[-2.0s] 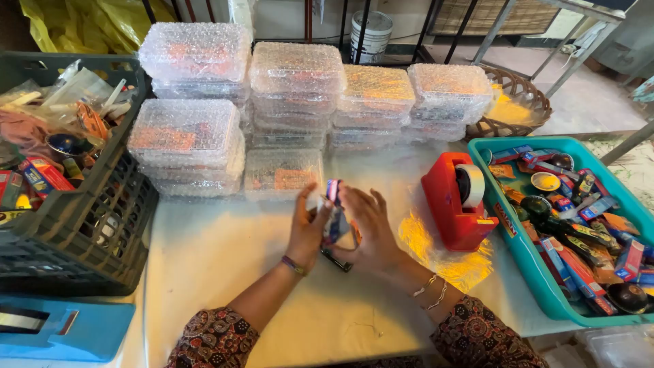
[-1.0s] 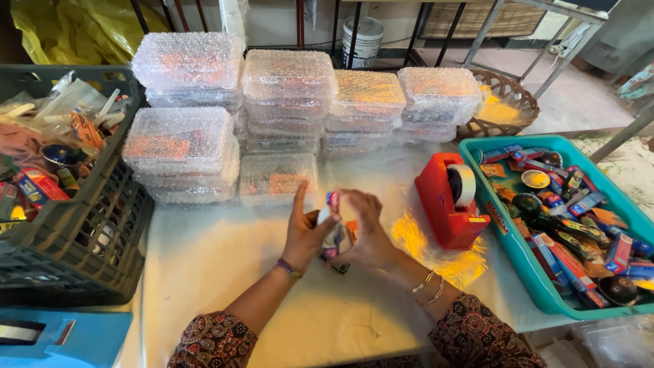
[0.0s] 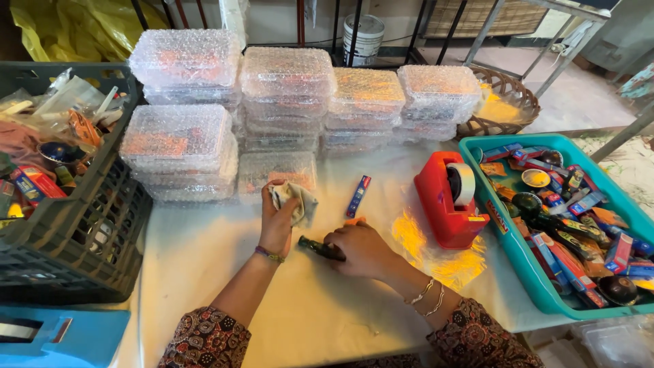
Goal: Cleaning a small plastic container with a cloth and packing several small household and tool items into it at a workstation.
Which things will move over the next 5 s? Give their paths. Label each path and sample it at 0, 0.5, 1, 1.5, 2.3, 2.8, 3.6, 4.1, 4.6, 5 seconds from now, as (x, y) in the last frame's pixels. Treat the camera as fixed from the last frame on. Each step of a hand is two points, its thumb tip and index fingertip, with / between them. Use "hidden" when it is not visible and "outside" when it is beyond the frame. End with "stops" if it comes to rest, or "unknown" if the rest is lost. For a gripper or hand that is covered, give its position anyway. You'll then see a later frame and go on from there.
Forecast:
small white cloth: (294, 200) (339, 225) (340, 228) (324, 215) (321, 216) (318, 216) (340, 221) (338, 221) (330, 220) (315, 213)
small dark bottle with green cap: (321, 248) (348, 216) (342, 214) (321, 225) (322, 236) (317, 237) (339, 205) (337, 213) (329, 222) (319, 234)
left hand: (295, 198)/(285, 182) (341, 233)/(338, 198) (341, 238)/(329, 189) (327, 214)/(307, 183) (325, 215)/(302, 183) (321, 209)/(297, 181) (339, 222)/(319, 189) (334, 219)/(318, 191) (331, 218)/(315, 187) (321, 209)/(307, 183)
right hand: (332, 267)/(330, 247) (347, 217)/(339, 211) (346, 213)/(346, 207) (320, 259)/(330, 193) (325, 265)/(332, 201) (322, 268)/(327, 205) (340, 241)/(359, 174) (334, 248)/(349, 187) (331, 256)/(340, 195) (327, 264)/(323, 210)

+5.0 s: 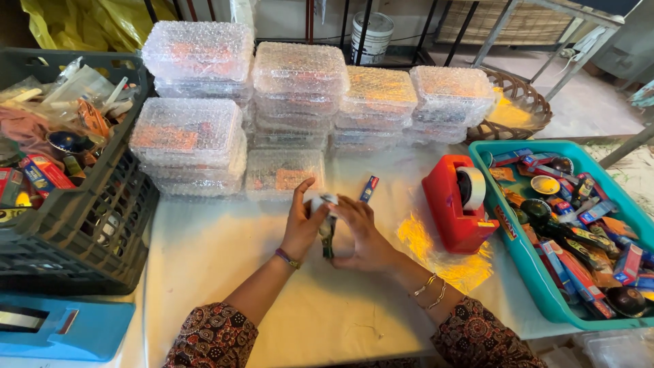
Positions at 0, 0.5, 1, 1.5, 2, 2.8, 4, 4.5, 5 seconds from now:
small white cloth: (322, 210) (329, 221) (342, 216) (351, 223) (354, 227) (322, 206) (304, 195) (315, 204) (343, 218)
small dark bottle with green cap: (327, 231) (348, 211) (356, 211) (357, 211) (360, 208) (346, 197) (336, 213) (358, 218) hidden
left hand: (328, 206)/(315, 180) (327, 202)/(333, 209) (353, 234)/(338, 186) (350, 230)/(334, 189) (352, 233)/(342, 191) (324, 200)/(323, 187) (312, 194)/(303, 181) (324, 201)/(321, 191) (340, 223)/(348, 203)
right hand: (332, 261)/(331, 207) (361, 213)/(357, 200) (355, 214)/(353, 207) (351, 215)/(349, 208) (370, 194)/(368, 190) (364, 204)/(368, 193) (347, 229)/(351, 221) (341, 225)/(344, 208) (347, 233)/(344, 213)

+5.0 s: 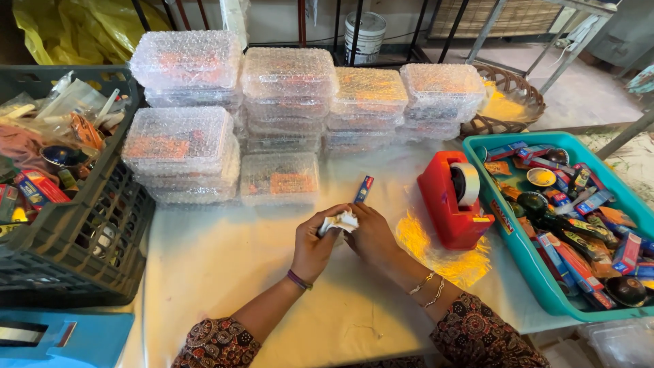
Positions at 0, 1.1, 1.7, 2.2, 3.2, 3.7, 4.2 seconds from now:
small white cloth: (339, 222) (307, 207) (345, 233) (337, 229) (336, 229) (328, 223) (322, 210)
small orange packet: hidden (351, 237) (352, 211) (344, 218) (351, 211) (350, 210) (327, 199)
left hand: (337, 227)/(343, 206) (292, 199)/(302, 197) (347, 228)/(340, 199) (343, 228)/(331, 196) (342, 229)/(326, 196) (335, 224)/(324, 194) (325, 207)/(301, 180)
right hand: (345, 236)/(341, 216) (348, 232)/(349, 222) (359, 200)/(356, 202) (345, 215)/(341, 215) (360, 199)/(358, 203) (360, 198)/(357, 200) (347, 214)/(347, 213)

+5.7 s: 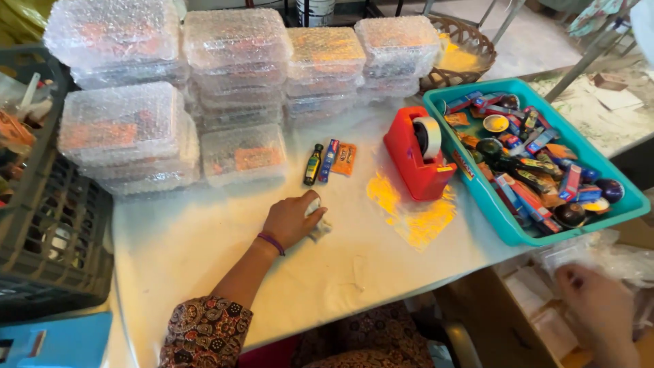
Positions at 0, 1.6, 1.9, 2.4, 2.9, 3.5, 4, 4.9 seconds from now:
small white cloth: (317, 218) (318, 215) (316, 215) (373, 299) (267, 179) (221, 234) (162, 305) (266, 198)
clear plastic container with lid: hidden hidden hidden (592, 278) (362, 220) (278, 210) (287, 237) (269, 277)
left hand: (325, 209)/(315, 202) (323, 206)/(313, 199) (323, 207)/(314, 200) (376, 303)/(387, 298) (271, 178)/(272, 166) (295, 281)/(304, 261) (167, 322)/(179, 268) (263, 195)/(260, 170)
right hand: (551, 275)/(554, 272) (619, 264)/(630, 246) (604, 258)/(620, 240) (592, 278)/(608, 241) (380, 213)/(376, 166) (312, 183)/(309, 181) (305, 194)/(298, 197) (307, 275)/(276, 223)

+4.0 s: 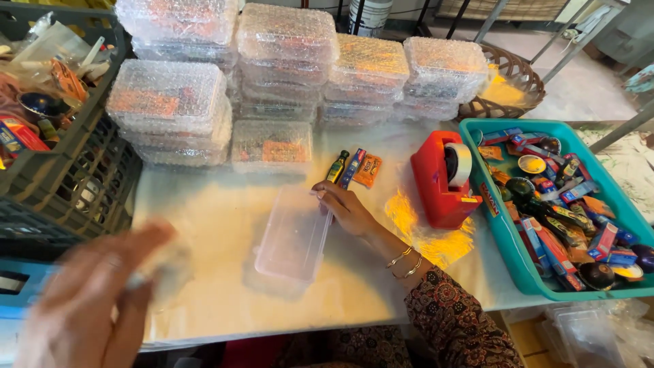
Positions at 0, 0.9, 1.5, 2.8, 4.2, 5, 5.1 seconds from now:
small white cloth: (163, 268) (282, 190) (264, 159) (300, 139) (322, 158) (357, 178) (354, 179)
clear plastic container with lid: (295, 233) (270, 268) (282, 202) (334, 168) (351, 158) (325, 179) (321, 185)
left hand: (165, 285)/(186, 236) (280, 187)/(282, 162) (264, 154)/(264, 152) (327, 171)/(314, 135) (338, 186)/(332, 151) (305, 176)/(291, 146) (306, 195)/(302, 168)
right hand: (321, 194)/(314, 197) (307, 274)/(287, 217) (315, 224)/(312, 195) (374, 167)/(369, 150) (393, 159)/(387, 143) (361, 173)/(371, 141) (356, 173)/(370, 145)

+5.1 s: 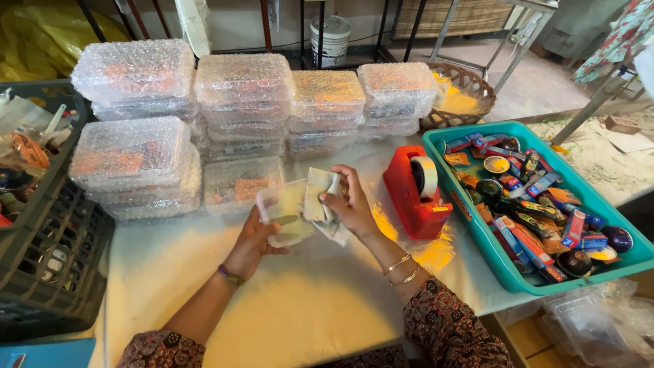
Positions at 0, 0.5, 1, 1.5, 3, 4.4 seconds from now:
small white cloth: (324, 202) (318, 180) (317, 186) (313, 190) (284, 229) (330, 196)
clear plastic container with lid: (293, 213) (301, 210) (298, 210) (297, 215) (306, 196) (298, 208)
left hand: (280, 225)/(274, 198) (292, 236)/(289, 208) (290, 231)/(287, 211) (286, 229)/(286, 211) (283, 228)/(282, 208) (289, 235)/(281, 204)
right hand: (325, 196)/(335, 167) (314, 204)/(311, 174) (317, 201)/(315, 176) (311, 208)/(312, 179) (289, 235)/(279, 205) (325, 191)/(332, 164)

